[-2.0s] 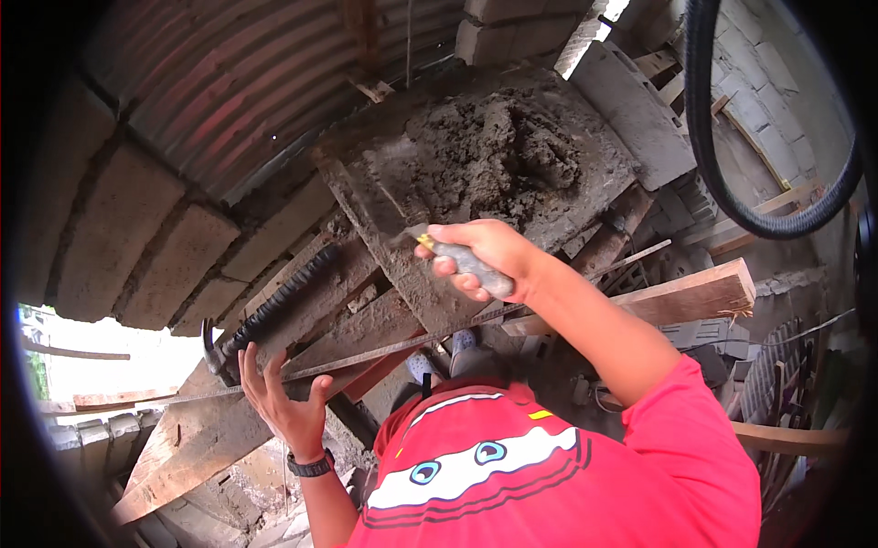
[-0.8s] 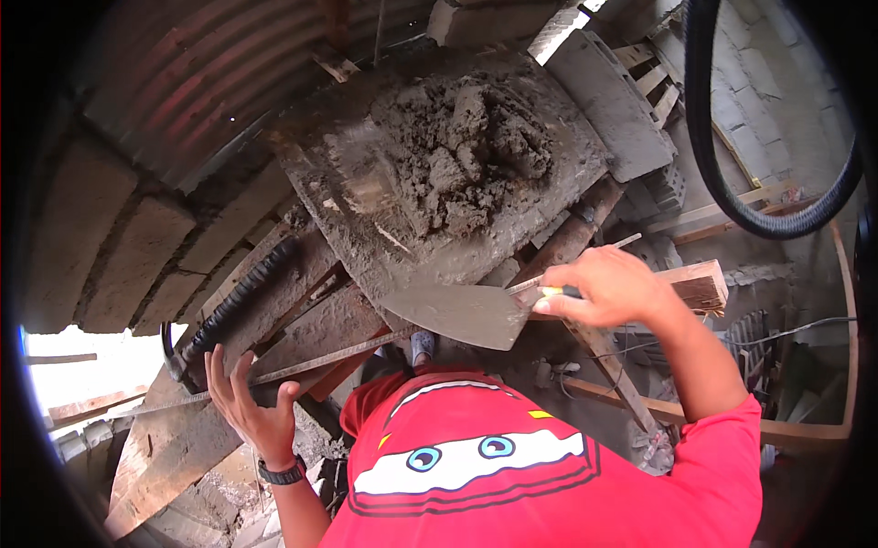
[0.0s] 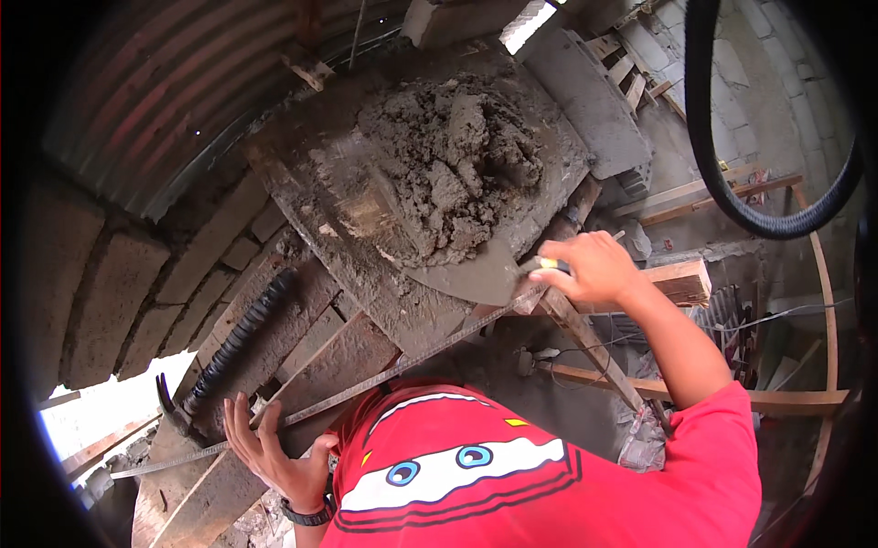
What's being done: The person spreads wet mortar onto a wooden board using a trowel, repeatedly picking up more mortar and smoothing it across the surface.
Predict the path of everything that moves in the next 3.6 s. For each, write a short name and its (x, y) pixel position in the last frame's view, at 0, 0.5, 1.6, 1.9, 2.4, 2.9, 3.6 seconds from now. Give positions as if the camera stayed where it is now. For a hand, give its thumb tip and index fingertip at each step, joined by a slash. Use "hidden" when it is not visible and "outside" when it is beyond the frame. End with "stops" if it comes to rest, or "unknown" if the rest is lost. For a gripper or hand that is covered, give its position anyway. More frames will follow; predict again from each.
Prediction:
metal trowel with gray and yellow handle: (491, 278) (479, 201) (433, 316) (404, 205) (436, 150) (535, 144) (495, 188)
right hand: (535, 276)/(550, 262) (500, 205)/(519, 210) (504, 330)/(508, 333) (442, 233)/(458, 234) (484, 159)/(469, 179) (568, 203)/(541, 224) (535, 237)/(548, 217)

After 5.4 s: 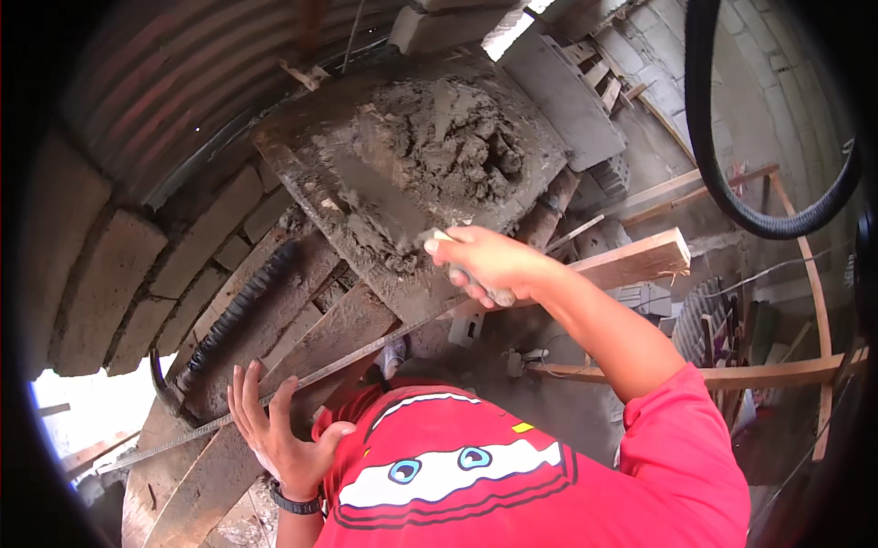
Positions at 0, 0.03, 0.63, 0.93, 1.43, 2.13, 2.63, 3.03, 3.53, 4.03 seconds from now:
metal trowel with gray and yellow handle: (405, 219) (406, 218) (498, 118) (498, 152) (526, 265) (532, 247) (490, 213) (491, 264) (487, 259) (459, 245)
right hand: (437, 251)/(450, 266) (435, 248)/(446, 263) (507, 162)/(524, 146) (544, 227)/(547, 209) (570, 291)/(574, 276) (575, 271)/(579, 260) (523, 250)/(529, 241) (532, 298)/(535, 289) (525, 291)/(531, 278) (496, 287)/(503, 273)

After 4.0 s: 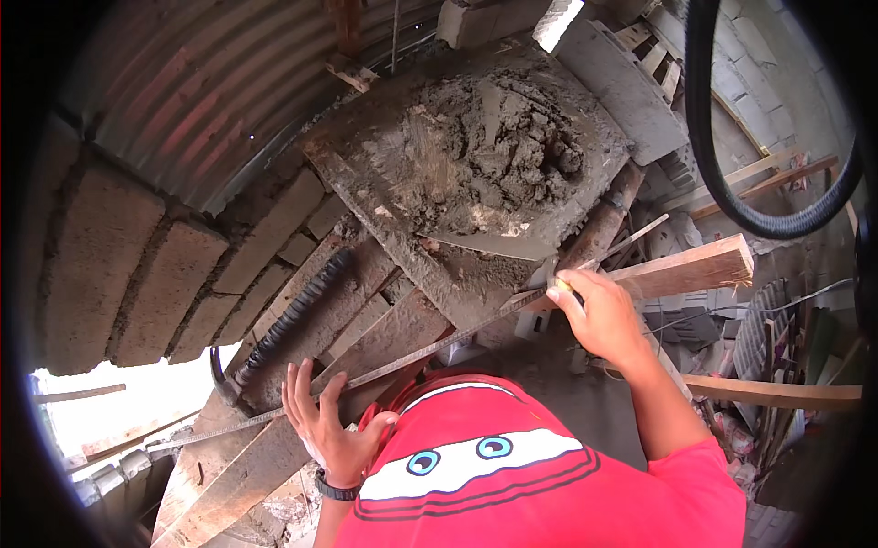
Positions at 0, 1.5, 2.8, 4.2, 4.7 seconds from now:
metal trowel with gray and yellow handle: (514, 249) (413, 157) (590, 159) (583, 83) (546, 154)
right hand: (551, 294)/(559, 278) (430, 192)/(449, 198) (618, 168)/(606, 180) (603, 148)/(611, 139) (571, 198)/(583, 210)

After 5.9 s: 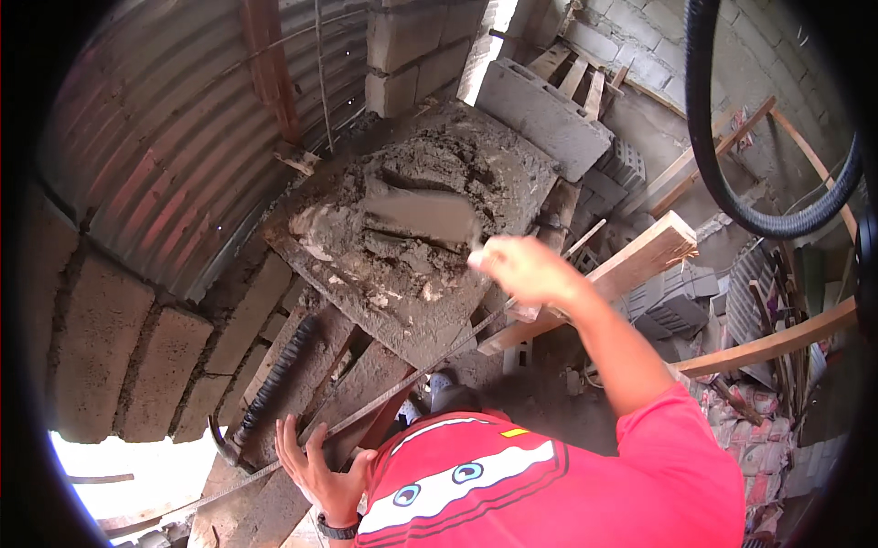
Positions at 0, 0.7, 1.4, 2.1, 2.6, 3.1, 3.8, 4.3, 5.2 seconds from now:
metal trowel with gray and yellow handle: (439, 219) (536, 140) (453, 125) (449, 199) (457, 123) (454, 129) (465, 149) (517, 171) (445, 185)
right hand: (473, 255)/(486, 260) (548, 153)/(559, 159) (473, 144)/(491, 150) (487, 263)/(485, 242) (498, 201)/(509, 202) (478, 202)/(500, 204) (486, 196)/(504, 200) (530, 178)/(541, 203) (487, 226)/(492, 211)

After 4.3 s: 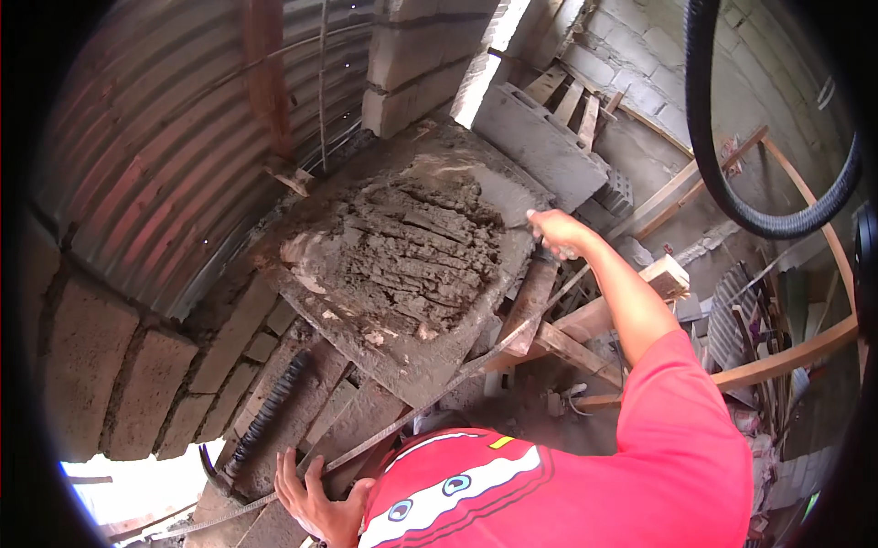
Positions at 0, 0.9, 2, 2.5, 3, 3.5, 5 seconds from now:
metal trowel with gray and yellow handle: (510, 203) (441, 221) (476, 192) (514, 235) (469, 274) (504, 203) (485, 195)
right hand: (523, 211)/(532, 235) (482, 266)/(488, 250) (511, 239)/(524, 247) (528, 247)/(525, 267) (477, 272)/(470, 294) (539, 210)/(521, 231) (528, 202)/(522, 230)

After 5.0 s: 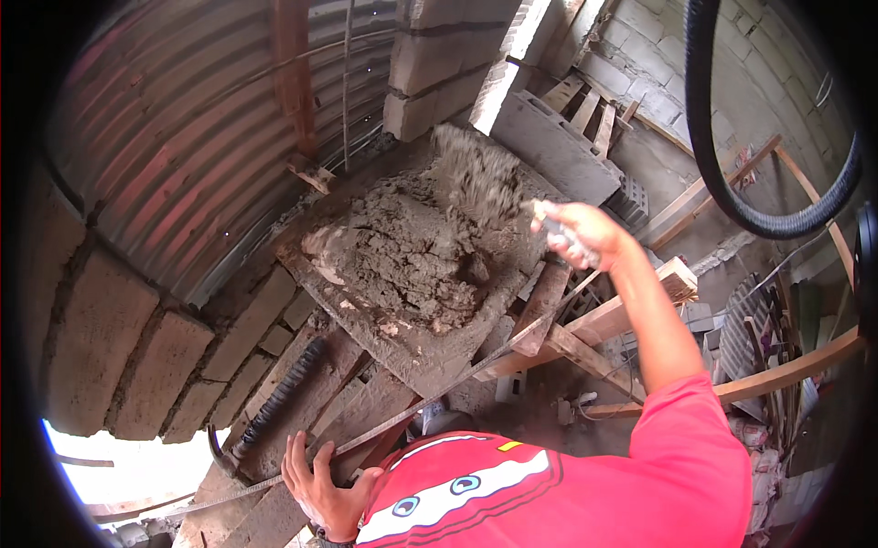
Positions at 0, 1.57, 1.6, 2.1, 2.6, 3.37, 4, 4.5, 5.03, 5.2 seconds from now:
metal trowel with gray and yellow handle: (503, 196) (343, 201) (348, 200) (437, 222) (528, 160) (481, 130) (448, 174) (461, 233) (521, 246) (493, 252)
left hand: (382, 468)/(328, 449) (377, 468)/(325, 449) (375, 468)/(323, 449) (374, 471)/(326, 450) (373, 470)/(321, 451) (366, 458)/(311, 443) (370, 457)/(314, 447) (381, 466)/(326, 452) (389, 471)/(336, 452) (391, 471)/(338, 452)
right hand: (545, 203)/(539, 231) (349, 200)/(335, 211) (355, 200)/(341, 209) (467, 235)/(454, 243) (548, 190)/(539, 203) (495, 139)/(506, 151) (480, 202)/(493, 193) (502, 289)/(502, 268) (534, 270)/(541, 277) (500, 268)/(511, 269)

